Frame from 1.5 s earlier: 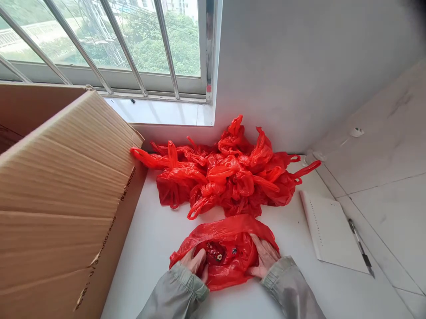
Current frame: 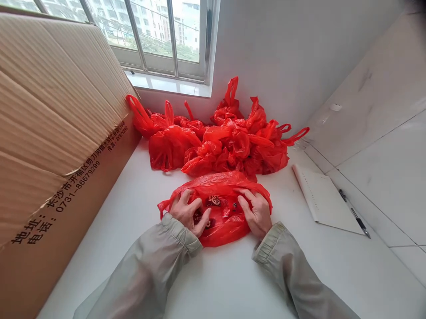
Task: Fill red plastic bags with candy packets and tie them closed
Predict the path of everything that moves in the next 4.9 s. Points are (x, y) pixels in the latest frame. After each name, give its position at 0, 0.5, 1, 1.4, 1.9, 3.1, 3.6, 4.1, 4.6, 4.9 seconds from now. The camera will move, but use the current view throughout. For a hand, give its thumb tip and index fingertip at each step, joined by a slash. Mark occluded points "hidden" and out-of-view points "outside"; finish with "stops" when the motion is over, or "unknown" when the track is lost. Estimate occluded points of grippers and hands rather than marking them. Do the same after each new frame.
red candy packet with black lettering: hidden (224, 218) (219, 213) (220, 214) (219, 213) (227, 208) (227, 211) (226, 208) (209, 195) (221, 203)
left hand: (205, 207)/(200, 213) (214, 211)/(214, 208) (221, 219)/(219, 207) (222, 219)/(220, 206) (223, 218)/(219, 207) (213, 206)/(213, 204) (210, 208)/(211, 211) (213, 205)/(211, 209) (202, 198)/(200, 202) (208, 201)/(210, 204)
right hand: (241, 197)/(234, 190) (233, 211)/(231, 199) (235, 215)/(229, 198) (229, 214)/(229, 207) (234, 208)/(231, 211) (232, 214)/(234, 205) (246, 215)/(236, 216) (247, 207)/(235, 201) (250, 198)/(244, 208) (233, 209)/(230, 204)

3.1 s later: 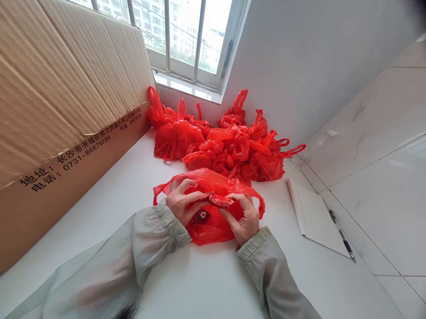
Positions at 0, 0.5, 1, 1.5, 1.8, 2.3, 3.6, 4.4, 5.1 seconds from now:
red plastic bag holding candy: (210, 208) (214, 205) (214, 204) (213, 201) (213, 201) (215, 203) (213, 199) stops
red candy packet with black lettering: (218, 200) (218, 201) (218, 201) (204, 187) (213, 195) (216, 195) (226, 203) (226, 203) hidden
dark red candy packet with gold print: (202, 215) (202, 215) (202, 215) (202, 215) (202, 215) (202, 215) (202, 215) (204, 203) (208, 204)
left hand: (205, 196)/(206, 196) (202, 195)/(202, 201) (205, 196)/(203, 201) (196, 188)/(193, 193) (202, 191)/(203, 195) (207, 203)/(211, 185) (189, 207)/(202, 190) (191, 209)/(197, 199) (206, 208)/(208, 198)
right hand: (222, 207)/(225, 199) (235, 210)/(225, 209) (237, 204)/(227, 196) (241, 195)/(235, 205) (224, 203)/(222, 199) (228, 201)/(224, 202) (239, 197)/(242, 216) (235, 197)/(232, 197) (214, 206)/(210, 201)

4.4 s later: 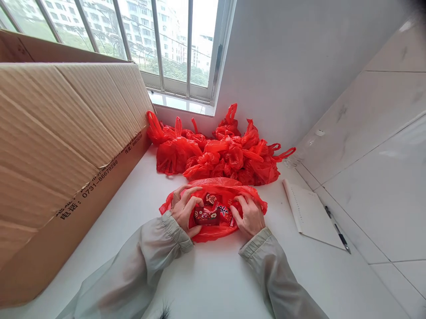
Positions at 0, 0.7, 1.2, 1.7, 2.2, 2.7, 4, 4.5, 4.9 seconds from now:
dark red candy packet with gold print: (206, 215) (210, 217) (214, 219) (214, 217) (216, 216) (205, 218) (204, 229) stops
small red and white candy: (210, 198) (210, 198) (210, 198) (210, 198) (210, 198) (210, 198) (206, 209) stops
left hand: (196, 220)/(201, 210) (209, 219)/(210, 209) (209, 214)/(207, 213) (206, 206)/(207, 210) (208, 217)/(203, 217) (198, 210)/(209, 206) (202, 208)/(204, 209) (204, 206)/(197, 210) (207, 211)/(200, 213)
right hand: (234, 205)/(232, 205) (216, 215)/(212, 211) (216, 214)/(212, 213) (209, 224)/(211, 211) (214, 220)/(215, 212) (207, 221)/(205, 219) (208, 209)/(207, 208) (209, 211)/(208, 210) (213, 210)/(211, 208)

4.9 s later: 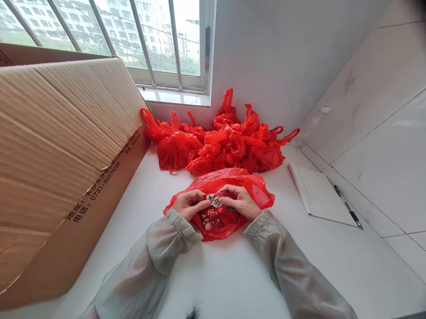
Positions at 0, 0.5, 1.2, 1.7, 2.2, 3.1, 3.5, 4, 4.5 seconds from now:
red plastic bag holding candy: (220, 202) (223, 200) (234, 196) (230, 198) (227, 197) (224, 199) (225, 199) (223, 202) (230, 200)
red candy packet with black lettering: hidden (230, 207) (239, 203) (221, 202) (220, 201) (217, 199) (219, 202) (220, 205) hidden
dark red candy packet with gold print: (212, 219) (212, 219) (220, 207) (207, 206) hidden hidden hidden (205, 214) hidden
small red and white candy: (214, 200) (216, 193) (230, 189) hidden hidden hidden hidden hidden hidden
left hand: (212, 202)/(206, 204) (217, 209)/(225, 201) (233, 224)/(240, 210) (233, 218)/(231, 211) (225, 215)/(229, 210) (225, 209)/(219, 217) (222, 210)/(224, 215) (172, 211)/(155, 196) unknown
right hand: (218, 200)/(216, 198) (232, 190)/(225, 185) (246, 213)/(238, 191) (249, 201)/(240, 192) (239, 184)/(240, 194) (226, 194)/(228, 199) (234, 188)/(229, 191) (268, 194)/(269, 179) (311, 185)/(304, 168)

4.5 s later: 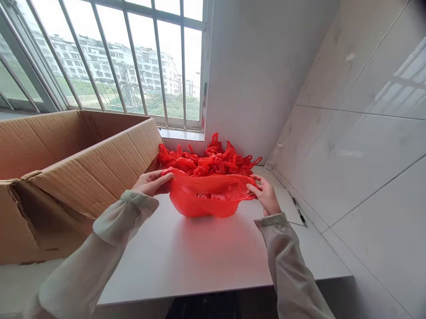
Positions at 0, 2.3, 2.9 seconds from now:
red plastic bag holding candy: (208, 194) (219, 219) (218, 225)
right hand: (246, 185)/(249, 179) (226, 181)/(226, 184) (232, 189)/(224, 188)

